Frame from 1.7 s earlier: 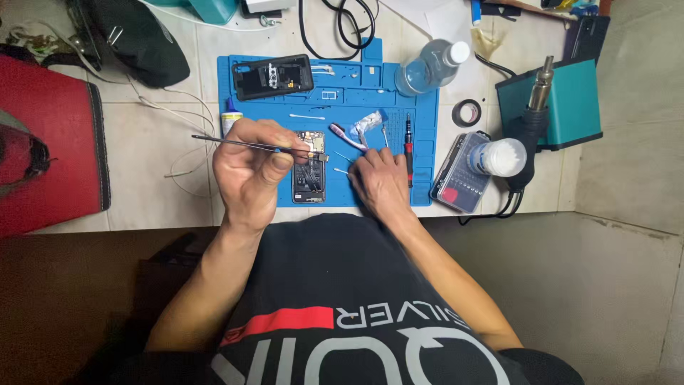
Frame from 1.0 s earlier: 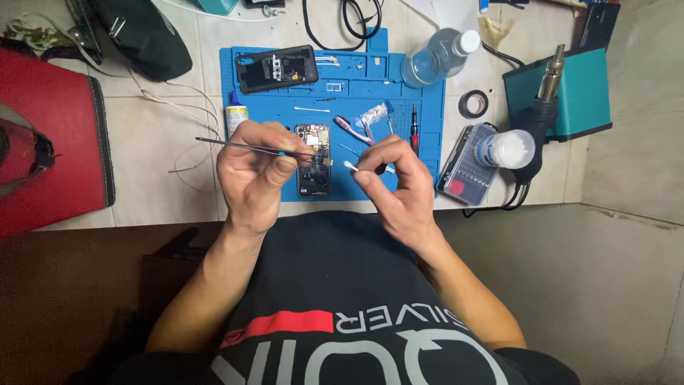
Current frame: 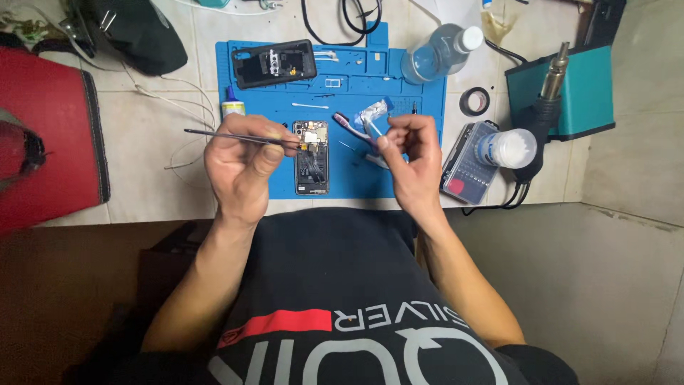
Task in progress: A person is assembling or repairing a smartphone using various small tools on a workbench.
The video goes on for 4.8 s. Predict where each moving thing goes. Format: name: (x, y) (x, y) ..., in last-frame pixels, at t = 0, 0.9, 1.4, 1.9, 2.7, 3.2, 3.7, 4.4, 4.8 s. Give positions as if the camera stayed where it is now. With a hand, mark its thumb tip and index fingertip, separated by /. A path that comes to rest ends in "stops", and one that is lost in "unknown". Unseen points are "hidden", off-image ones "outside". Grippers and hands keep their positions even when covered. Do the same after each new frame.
black tweezers: (244, 138) (223, 133) (225, 125) (226, 120) (218, 123) (217, 124) (227, 123) stops
small phone camera module: (303, 147) (274, 143) (279, 129) (275, 128) (269, 129) (268, 131) (280, 131) stops
white cotton swab: (376, 132) (350, 161) stops
pink and white toothbrush: (363, 137) (363, 137) (363, 137) (363, 137) (363, 137) (363, 137) (363, 137) (349, 141) (325, 145)
small silver precision screwdriver: (376, 160) (365, 157) (362, 156) (349, 140) (337, 145) (338, 145) (364, 153) stops
left hand: (278, 148)/(274, 137) (245, 140)/(244, 133) (253, 132)/(252, 124) (255, 128)/(250, 120) (245, 130)/(242, 123) (245, 131)/(242, 123) (256, 130)/(253, 122) stops
right hand: (381, 138)/(393, 125) (350, 162)/(362, 167) (370, 164)/(380, 158) (355, 139)/(357, 136) (341, 144)/(348, 143) (340, 145)/(347, 143) (363, 161)/(376, 161) (367, 148)/(367, 144) (354, 155)/(354, 149)

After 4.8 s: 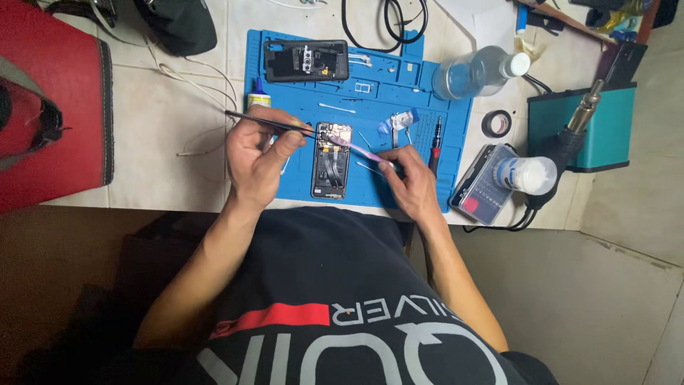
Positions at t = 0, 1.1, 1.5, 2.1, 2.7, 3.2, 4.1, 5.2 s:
white cotton swab: (371, 169) (371, 169) (367, 168) (364, 152) hidden hidden (386, 131) (386, 131)
pink and white toothbrush: (369, 155) (399, 140) (388, 145) (388, 145) (388, 145) (388, 145) (389, 146) (362, 152)
right hand: (380, 164)/(381, 158) (400, 155)/(408, 152) (372, 170)/(380, 166) (365, 146)/(361, 151) (339, 147)/(346, 147) (338, 145)/(346, 144) (390, 153)/(397, 148) (365, 158)/(370, 153)

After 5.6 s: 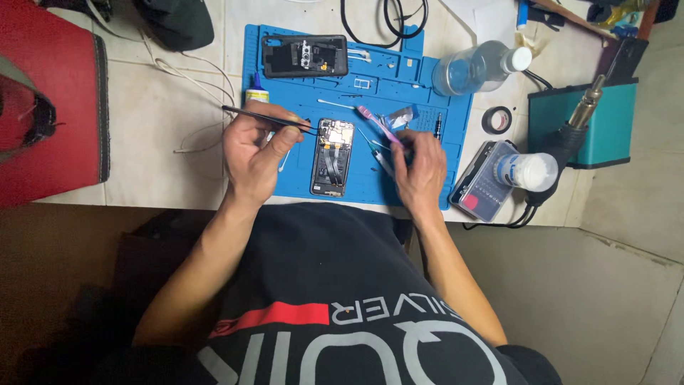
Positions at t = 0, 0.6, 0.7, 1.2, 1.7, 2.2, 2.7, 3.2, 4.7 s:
black tweezers: (268, 119) (277, 123) (278, 124) (280, 125) (278, 119) (299, 147) (301, 153) (308, 169) (308, 169)
small phone camera module: (320, 132) (325, 136) (325, 138) (330, 142) (331, 141) (351, 143) (357, 142) (331, 147) hidden
pink and white toothbrush: (391, 137) (416, 156) stops
left hand: (300, 129)/(295, 120) (309, 134)/(304, 124) (309, 136)/(303, 125) (309, 137)/(305, 126) (307, 132)/(304, 121) (305, 157)/(291, 154) (302, 162)/(287, 168) (324, 150)/(327, 143) (323, 142)/(322, 135)
right hand: (393, 145)/(398, 138) (382, 143)/(390, 140) (365, 144)/(373, 136) (329, 150)/(335, 137) (335, 145)/(340, 137) (357, 143)/(349, 148) (365, 140)/(361, 144) (338, 151)/(336, 153) (354, 159)/(354, 149)

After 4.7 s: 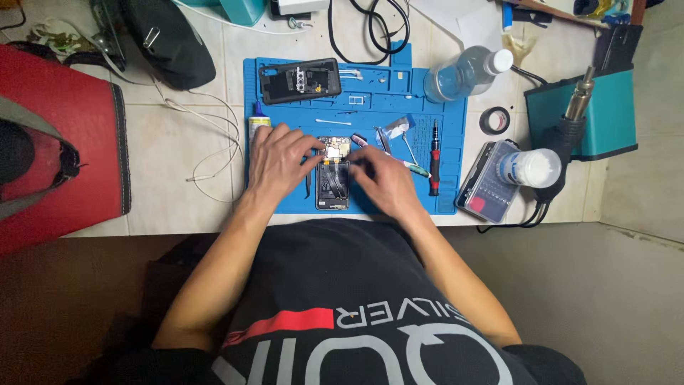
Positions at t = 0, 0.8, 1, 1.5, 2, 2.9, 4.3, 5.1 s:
right hand: (352, 169)/(351, 159) (339, 172)/(333, 159) (338, 173)/(334, 161) (339, 173)/(333, 159) (338, 176)/(336, 158) (336, 175)/(335, 161) (337, 179)/(342, 164) (343, 148)/(349, 139)

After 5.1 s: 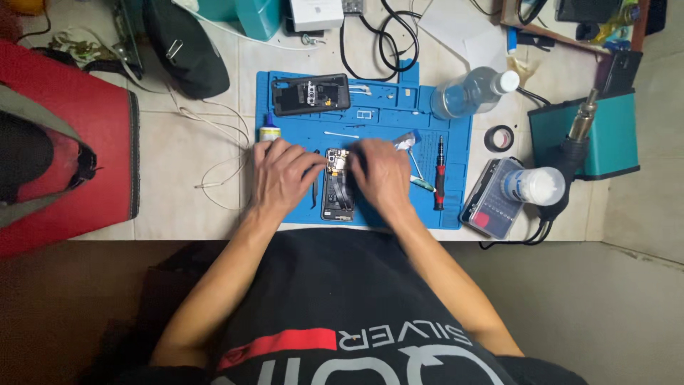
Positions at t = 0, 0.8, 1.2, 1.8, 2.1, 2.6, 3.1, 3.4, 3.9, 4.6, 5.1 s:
white cotton swab: (342, 135) (337, 138) (334, 159) (346, 162) (350, 165) stops
left hand: (324, 165)/(320, 162) (313, 160)/(314, 148) (320, 158)/(320, 150) (330, 162)/(326, 163) (325, 163)/(321, 163) stops
right hand: (351, 161)/(357, 152) (351, 142)/(354, 141) (346, 164)/(347, 161) (345, 169)/(350, 163) (347, 168)/(353, 167) stops

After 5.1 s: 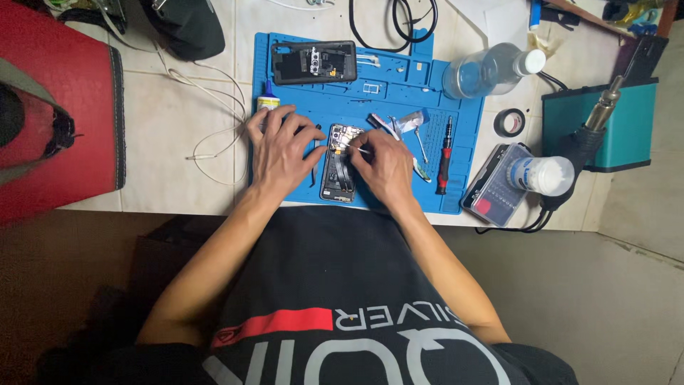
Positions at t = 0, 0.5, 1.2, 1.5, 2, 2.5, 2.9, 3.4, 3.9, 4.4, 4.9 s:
white cotton swab: (355, 148) (356, 147) (357, 148) (356, 147) (358, 148) (371, 140) (382, 144) (360, 145) (352, 144) (350, 144) (348, 139)
right hand: (347, 148)/(357, 147) (347, 149)/(356, 148) (347, 150)/(355, 149) (347, 150)/(354, 148) (347, 150)/(356, 148) (379, 142)/(382, 150) (379, 146)/(389, 149) (355, 148)/(359, 145) (347, 146)/(353, 144) (345, 146)/(353, 146) (341, 144)/(349, 141)

